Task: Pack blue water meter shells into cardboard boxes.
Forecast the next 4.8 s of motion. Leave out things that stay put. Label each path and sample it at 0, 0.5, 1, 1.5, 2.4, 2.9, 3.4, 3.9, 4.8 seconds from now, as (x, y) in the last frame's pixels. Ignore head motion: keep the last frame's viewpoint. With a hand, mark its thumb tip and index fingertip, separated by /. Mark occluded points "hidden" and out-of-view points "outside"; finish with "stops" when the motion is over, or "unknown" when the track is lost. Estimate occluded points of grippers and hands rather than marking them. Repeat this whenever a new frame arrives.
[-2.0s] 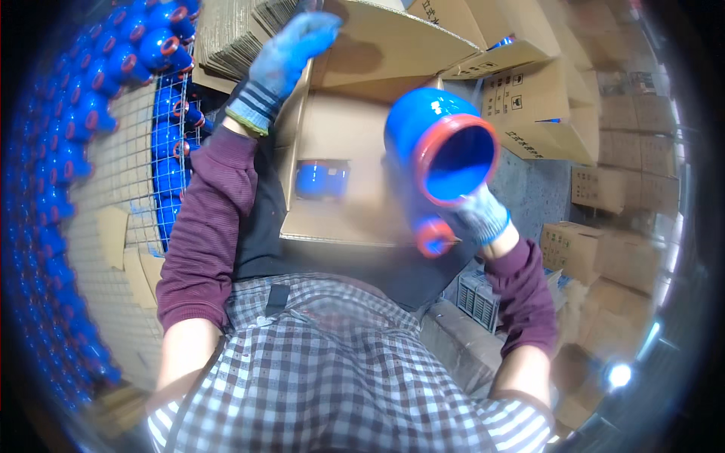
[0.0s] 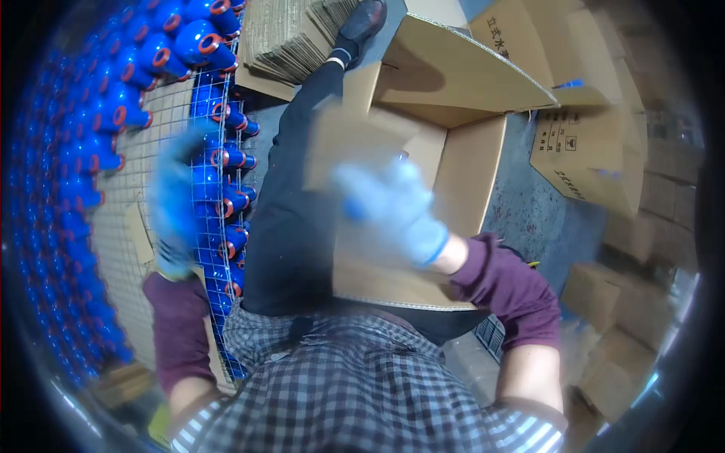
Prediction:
blue water meter shell: hidden (119, 134) (182, 187) (441, 114) (387, 145) (364, 166) (424, 122) (368, 137) (358, 143)
small cardboard spacer: (353, 153) (385, 159) (384, 134) stops
left hand: (186, 168)/(211, 124) (118, 129)/(108, 138) (149, 228)/(170, 208) (359, 152)/(350, 111) (308, 119)/(345, 119) (309, 120)/(384, 125) (293, 89)/(345, 81) (292, 97)/(351, 87) (276, 88)/(332, 72)
right hand: (350, 198)/(352, 165) (389, 160)/(387, 150) (370, 159)/(371, 126) (468, 113)/(472, 89) (404, 136)/(410, 130) (404, 229)/(396, 219) (443, 103)/(439, 103) (367, 110)/(369, 111) (402, 124)/(387, 125)

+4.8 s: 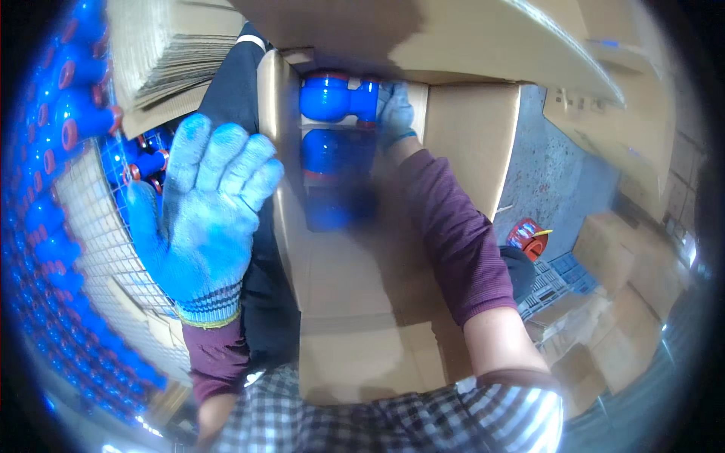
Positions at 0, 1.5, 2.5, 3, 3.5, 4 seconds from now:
long cardboard divider: hidden hidden (69, 326) (252, 124) (416, 160) (381, 147)
left hand: (131, 195)/(200, 113) (274, 181)/(279, 127) (120, 379)/(100, 366) unknown
right hand: (385, 83)/(365, 86) (368, 135)/(386, 117) (174, 381)/(117, 313) (372, 242)/(380, 172) (434, 146)/(446, 131) (393, 136)/(405, 129)

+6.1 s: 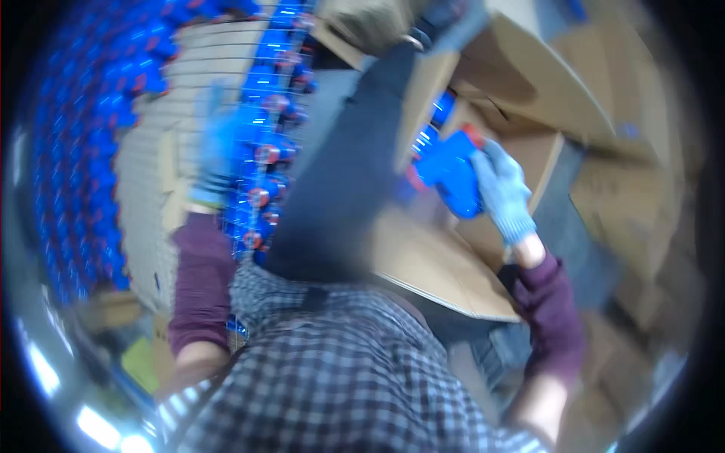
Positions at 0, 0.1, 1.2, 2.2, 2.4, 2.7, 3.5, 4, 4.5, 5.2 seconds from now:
blue water meter shell: (451, 170) (437, 180) (424, 209) (439, 210) stops
blue water meter shell: hidden hidden hidden (210, 7) (231, 35) (307, 155) (474, 178) (492, 168) (484, 170) (451, 141)
small cardboard spacer: hidden hidden (190, 119) (439, 184) (441, 187) hidden hidden hidden hidden hidden
left hand: (221, 128)/(232, 112) (159, 150)/(154, 138) (180, 101)/(204, 85) (217, 0)/outside (177, 27)/(199, 31) (224, 111)/(270, 109) (172, 218)/(155, 203) (173, 216)/(157, 205) (172, 215)/(158, 204) (434, 113)/(465, 97)
right hand: (471, 154)/(469, 146) (450, 163)/(450, 161) (420, 222)/(431, 202) (447, 198)/(442, 185) (446, 188)/(448, 176) (402, 124)/(382, 92) (480, 173)/(468, 145) (498, 162)/(481, 127) (488, 164)/(480, 137) (581, 247)/(579, 204)

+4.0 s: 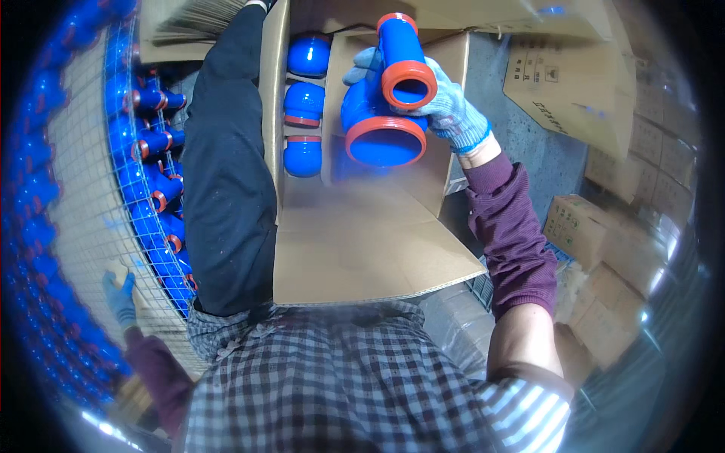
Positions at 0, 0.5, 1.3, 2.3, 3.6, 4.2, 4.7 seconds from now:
blue water meter shell: (387, 104) (385, 107) (310, 108) (229, 133) (184, 162) (185, 138) (185, 137)
shiny metal hand tool: hidden hidden hidden hidden (557, 244) (259, 208) (263, 205)
left hand: (128, 277)/(112, 274) (126, 276)/(111, 273) (245, 91)/(298, 41) (222, 163)/(211, 92) (163, 178)/(160, 103) (216, 152)/(177, 100) (216, 150)/(184, 99)
right hand: (389, 95)/(361, 61) (385, 99)/(370, 71) (531, 182)/(514, 122) (368, 150)/(323, 110) (570, 263)/(571, 243) (302, 201)/(248, 151) (305, 200)/(255, 149)

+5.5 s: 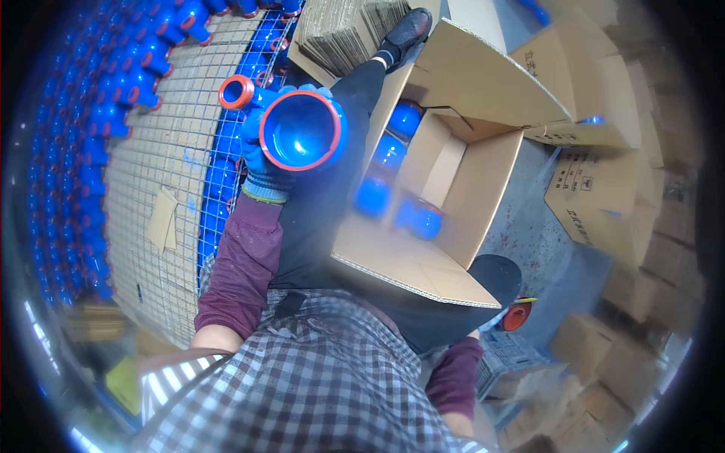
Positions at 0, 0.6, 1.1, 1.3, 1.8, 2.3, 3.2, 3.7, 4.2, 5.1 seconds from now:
blue water meter shell: (289, 122) (480, 206) (506, 189) (446, 162) (422, 181) (431, 190) stops
blue water meter shell: hidden hidden hidden hidden hidden hidden (286, 76) (462, 99) (443, 142) (449, 148)
small cardboard spacer: hidden hidden hidden (158, 210) (154, 219) (444, 116) (443, 130) (443, 130) (443, 130) hidden
left hand: (265, 113)/(300, 88) (478, 160)/(517, 153) (243, 132)/(229, 112) (169, 208)/(156, 198) (143, 202)/(130, 189) (373, 51)/(374, 27) (201, 63)/(224, 63) (415, 72)/(427, 76) (389, 68)/(410, 73) (412, 12)/(421, 7)
right hand: (512, 303)/(515, 297) (566, 228)/(540, 207) (514, 169)/(501, 161) (445, 177)/(459, 169) (422, 191)/(430, 178) (448, 132)/(453, 117) (440, 133)/(450, 109) (488, 110)/(489, 98) (458, 141)/(456, 136) (396, 180)/(424, 162)

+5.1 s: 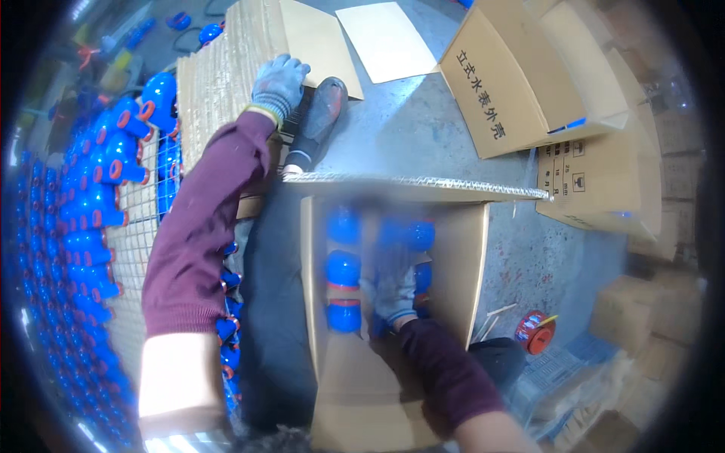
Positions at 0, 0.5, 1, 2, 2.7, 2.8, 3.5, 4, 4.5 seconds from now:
large cardboard sheet: (317, 45) (367, 51) (122, 58) (395, 289) (386, 292) (381, 288) (380, 261) (402, 249) (425, 248)
left hand: (298, 82)/(307, 68) (313, 52)/(319, 41) unknown
right hand: (365, 278)/(388, 246) (368, 285)/(382, 254) (365, 280)/(383, 244) (445, 338)/(430, 323) (428, 353)/(429, 340) (416, 355)/(418, 341) (406, 312)/(386, 289) (424, 305)/(406, 286) (441, 267)/(444, 242)

